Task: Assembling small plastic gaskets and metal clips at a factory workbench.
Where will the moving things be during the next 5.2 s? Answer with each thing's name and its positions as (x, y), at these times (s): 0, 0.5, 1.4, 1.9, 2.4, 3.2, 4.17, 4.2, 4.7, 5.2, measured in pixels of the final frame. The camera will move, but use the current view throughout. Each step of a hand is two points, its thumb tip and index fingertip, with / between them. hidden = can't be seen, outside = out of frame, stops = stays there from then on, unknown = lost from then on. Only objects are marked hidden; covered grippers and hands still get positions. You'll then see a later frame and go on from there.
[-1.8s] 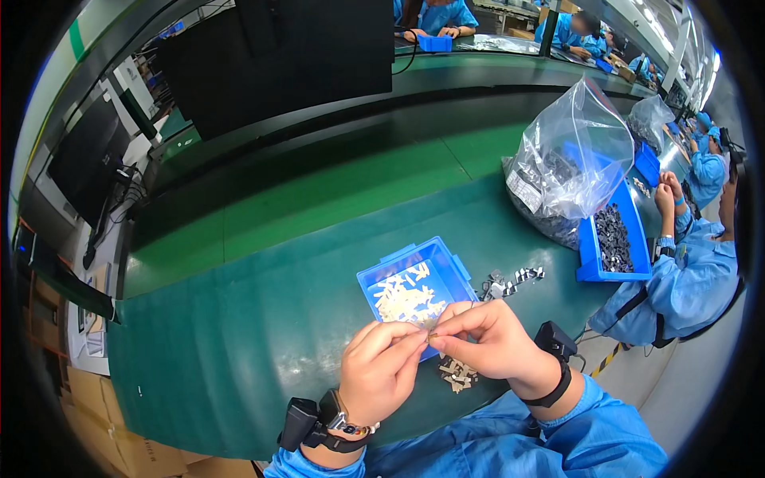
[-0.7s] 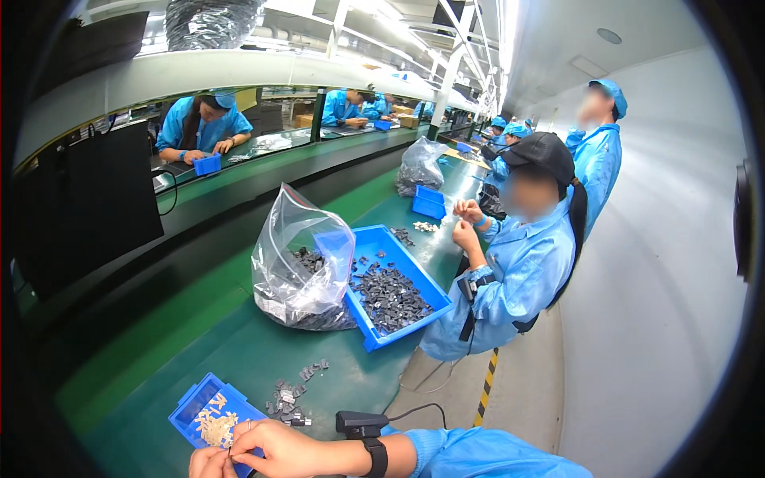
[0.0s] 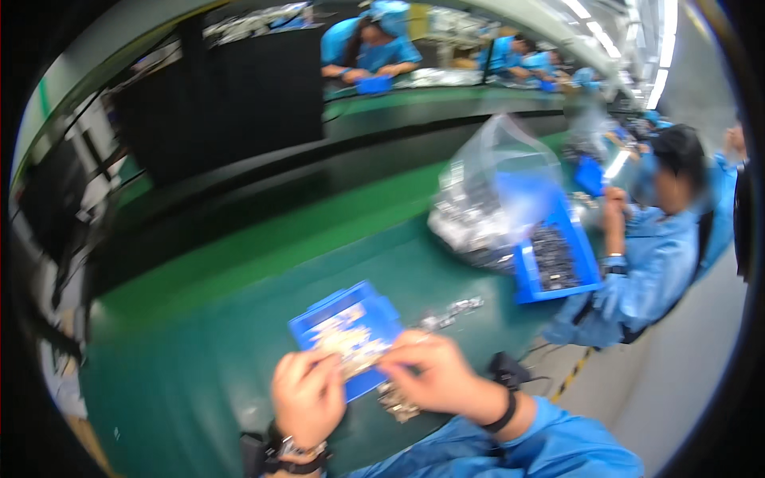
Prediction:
small black adhesive gasket: (378, 362) (376, 364) (370, 383) (468, 288) (455, 289) (361, 371) (362, 375) (362, 375) (361, 382) (362, 394)
small gray metal clip: hidden hidden hidden (470, 304) (447, 320) (354, 373) (356, 379) (356, 379) (358, 386) (361, 397)
left hand: (332, 368)/(335, 361) (335, 373)/(335, 366) (364, 397)/(360, 387) (341, 390)/(339, 380) (343, 389)/(343, 381) (349, 386)/(348, 375) (352, 386)/(348, 374) (353, 386)/(348, 375) (358, 392)/(352, 380) (358, 398)/(351, 389)
right hand: (384, 368)/(383, 365) (380, 370)/(377, 366) (374, 386)/(369, 375) (470, 312)/(467, 291) (452, 326)/(453, 292) (367, 377)/(365, 374) (365, 380)/(363, 377) (365, 380)/(363, 376) (365, 386)/(371, 386) (370, 399)/(358, 389)

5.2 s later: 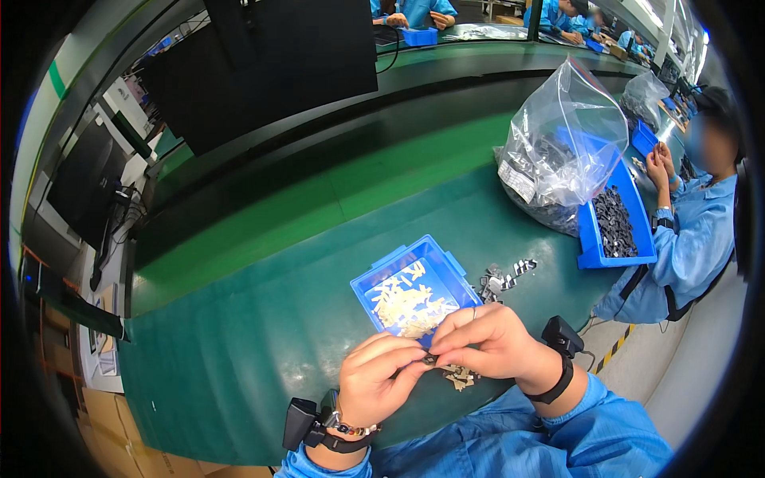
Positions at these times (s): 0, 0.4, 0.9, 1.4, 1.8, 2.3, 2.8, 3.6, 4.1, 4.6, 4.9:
small black adhesive gasket: hidden hidden hidden hidden (453, 367) (433, 346) (417, 339) (424, 316) (416, 333) (415, 335) (429, 324)
left hand: (425, 361)/(419, 351) (429, 372)/(408, 373) (393, 349)/(389, 350) (384, 332)/(381, 307) (380, 331)/(378, 303) (427, 356)/(425, 346) (416, 349)/(414, 344) (405, 337)/(403, 338) (408, 339)/(407, 335) (409, 341)/(410, 338) (397, 333)/(400, 332)
right hand: (439, 363)/(428, 351) (434, 379)/(419, 365) (534, 284)/(536, 274) (520, 328)/(513, 317) (459, 370)/(458, 361) (442, 345)/(437, 340) (431, 348)/(422, 339) (441, 324)/(434, 319) (426, 338)/(421, 336) (425, 340)/(419, 341) (437, 333)/(432, 331)

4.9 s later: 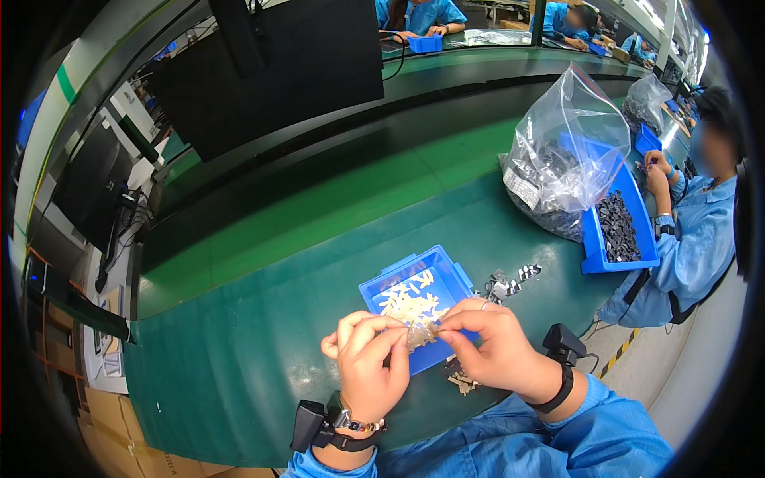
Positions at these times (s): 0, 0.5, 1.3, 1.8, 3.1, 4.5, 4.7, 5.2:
small black adhesive gasket: (435, 329) (439, 334) (453, 347) (503, 283) (439, 345) (385, 275) (368, 270) (406, 281)
small gray metal clip: hidden hidden hidden (508, 307) (429, 343) hidden hidden (408, 312)
left hand: (403, 338)/(406, 336) (408, 343)/(409, 336) (426, 365)/(431, 350) (401, 348)/(408, 340) (424, 353)/(421, 341) (383, 334)/(371, 307) (391, 334)/(368, 298) (401, 334)/(383, 299)
right hand: (442, 338)/(438, 336) (446, 341)/(445, 335) (453, 350)/(455, 345) (511, 315)/(505, 284) (444, 356)/(444, 343) (422, 324)/(397, 273) (410, 325)/(383, 265) (413, 321)/(410, 251)

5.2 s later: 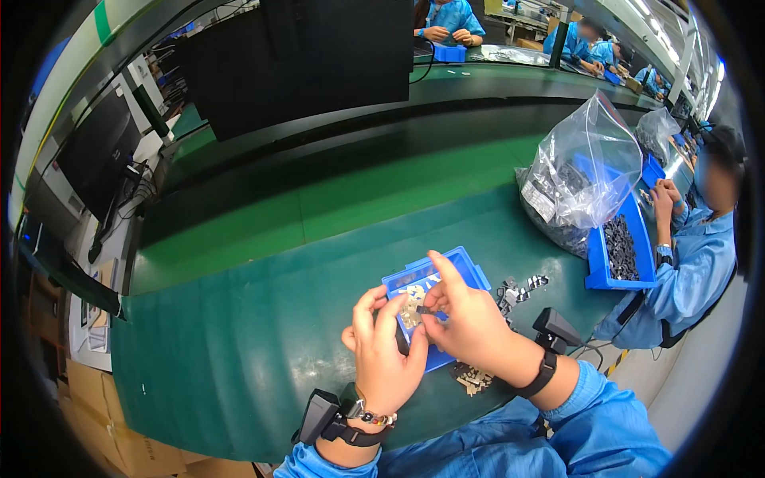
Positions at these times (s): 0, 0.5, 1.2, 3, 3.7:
small black adhesive gasket: (427, 279) (487, 295) (487, 305) (453, 344) (453, 345)
small gray metal clip: (423, 311) (432, 322) (428, 327) (448, 349) (448, 349)
left hand: (413, 332)/(400, 296) (422, 337)/(424, 324) (419, 334)/(422, 327) unknown
right hand: (426, 320)/(431, 250) (439, 330)/(480, 278) (439, 335)/(481, 292) (458, 355)/(453, 351) (460, 354)/(456, 352)

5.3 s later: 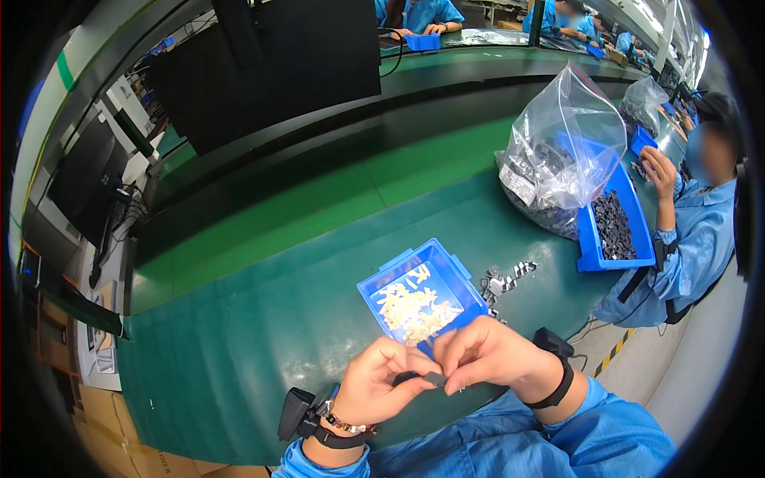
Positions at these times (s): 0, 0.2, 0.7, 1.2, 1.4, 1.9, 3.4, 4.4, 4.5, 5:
small black adhesive gasket: hidden hidden hidden hidden hidden hidden (460, 379) (425, 339) stops
left hand: (427, 377)/(398, 359) (422, 380)/(390, 363) (433, 389)/(401, 371) (393, 329)/(376, 338) (377, 327)/(362, 324) (397, 327)/(372, 319) unknown
right hand: (445, 389)/(442, 379) (434, 387)/(439, 372) (444, 398)/(437, 377) (617, 224)/(620, 216) (642, 333)/(627, 332) (628, 467)/(623, 476) (467, 390)/(466, 379) (434, 350)/(429, 338) (435, 350)/(429, 338) (439, 344)/(430, 336)

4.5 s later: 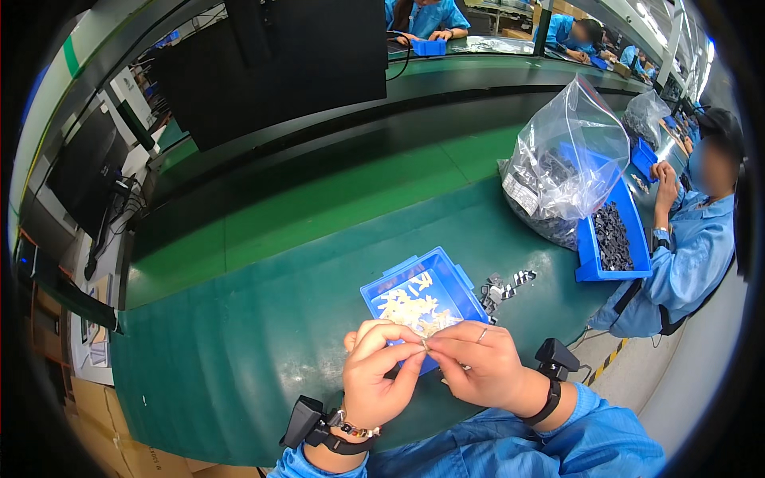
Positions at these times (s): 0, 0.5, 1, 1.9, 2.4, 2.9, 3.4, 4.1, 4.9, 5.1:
small black adhesive gasket: (426, 344) (424, 343) (426, 319) (424, 340) (435, 336) (442, 343) (441, 359) (535, 255) (438, 340) (451, 341)
small gray metal clip: hidden hidden hidden hidden hidden hidden hidden (534, 272) (430, 347) (430, 347)
left hand: (421, 354)/(421, 350) (415, 347)/(417, 347) (410, 344)/(410, 342) (418, 348)/(418, 342) (404, 342)/(406, 339) (426, 359)/(429, 349) (433, 373)/(437, 359) (405, 351)/(408, 342) (422, 359)/(423, 351) (420, 357)/(423, 350)
right hand: (435, 355)/(430, 344) (440, 350)/(431, 342) (447, 328)/(437, 322) (430, 344)/(426, 342) (441, 341)/(438, 338) (446, 352)/(448, 346) (446, 363)/(446, 354) (534, 280)/(535, 260) (446, 354)/(445, 342) (449, 355)/(449, 344)

